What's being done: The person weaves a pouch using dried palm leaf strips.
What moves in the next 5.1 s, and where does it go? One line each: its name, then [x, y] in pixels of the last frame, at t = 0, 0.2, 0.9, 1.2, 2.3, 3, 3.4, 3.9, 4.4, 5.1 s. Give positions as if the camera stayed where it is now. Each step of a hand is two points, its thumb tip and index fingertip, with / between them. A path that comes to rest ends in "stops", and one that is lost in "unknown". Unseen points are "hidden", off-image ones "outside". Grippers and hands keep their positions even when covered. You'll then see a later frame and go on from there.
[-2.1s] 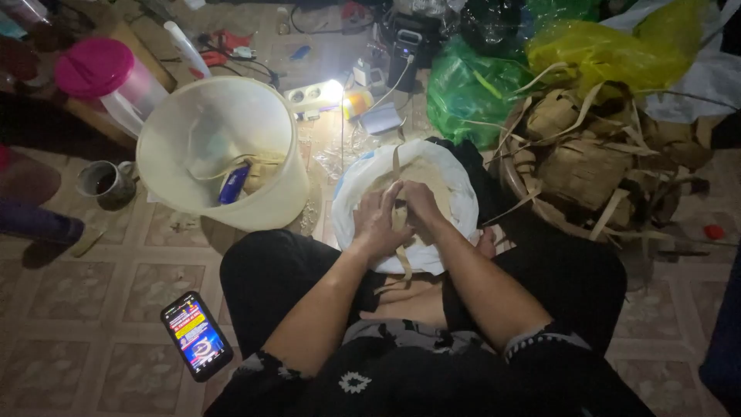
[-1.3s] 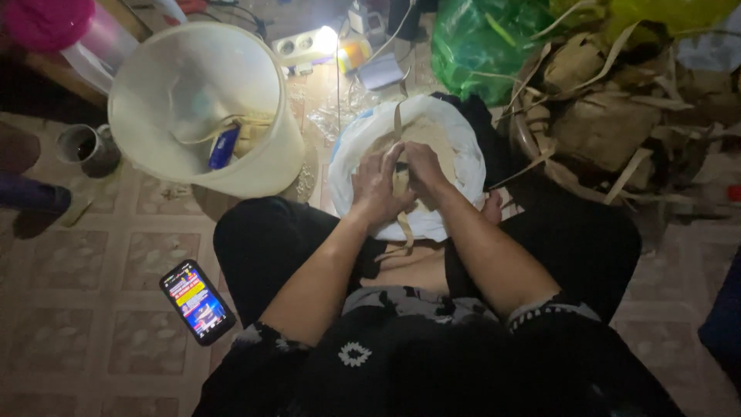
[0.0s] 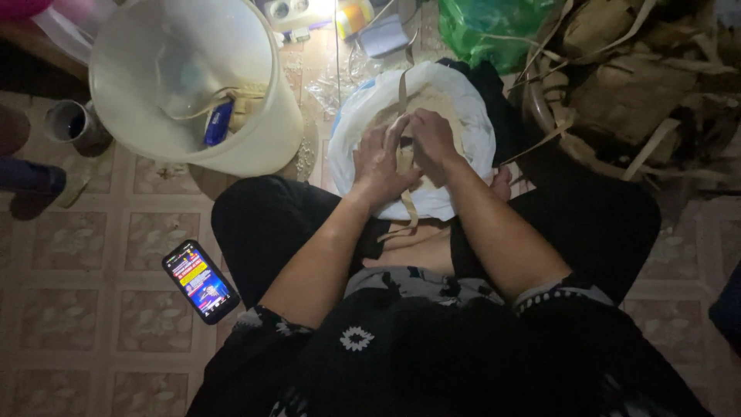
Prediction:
right hand: [414, 118]/[411, 128] [415, 127]/[414, 135] [417, 102]/[411, 102] [410, 127]/[407, 131] [417, 121]/[412, 127] [417, 115]/[411, 118] [410, 117]/[406, 128] [417, 121]/[404, 124] stops

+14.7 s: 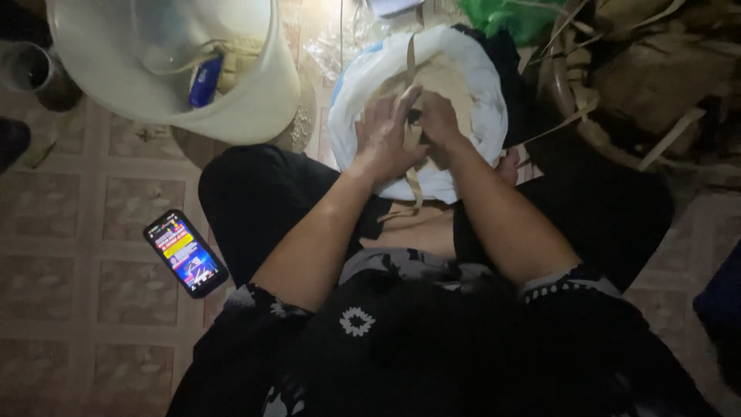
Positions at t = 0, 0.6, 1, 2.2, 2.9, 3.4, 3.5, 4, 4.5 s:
right hand: [413, 109]/[413, 103] [418, 109]/[417, 106] [411, 96]/[405, 102] [418, 91]/[406, 81] [435, 57]/[432, 57] [419, 82]/[411, 86] [438, 52]/[434, 51] [436, 40]/[425, 47] [418, 70]/[414, 71]

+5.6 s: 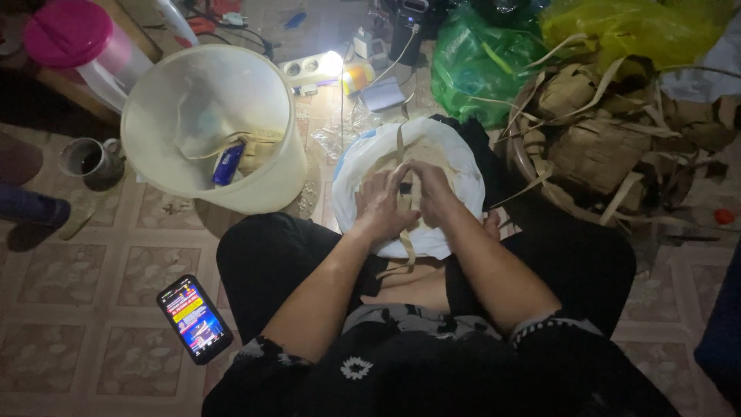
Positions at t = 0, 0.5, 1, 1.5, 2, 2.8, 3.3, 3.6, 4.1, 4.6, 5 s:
right hand: [402, 156]/[405, 161] [428, 127]/[422, 133] [400, 164]/[395, 173] [438, 126]/[422, 129] [414, 169]/[413, 157] [434, 130]/[419, 129] [418, 158]/[411, 158] [404, 154]/[397, 153] [418, 145]/[414, 145] [402, 166]/[395, 169] [413, 160]/[401, 158]

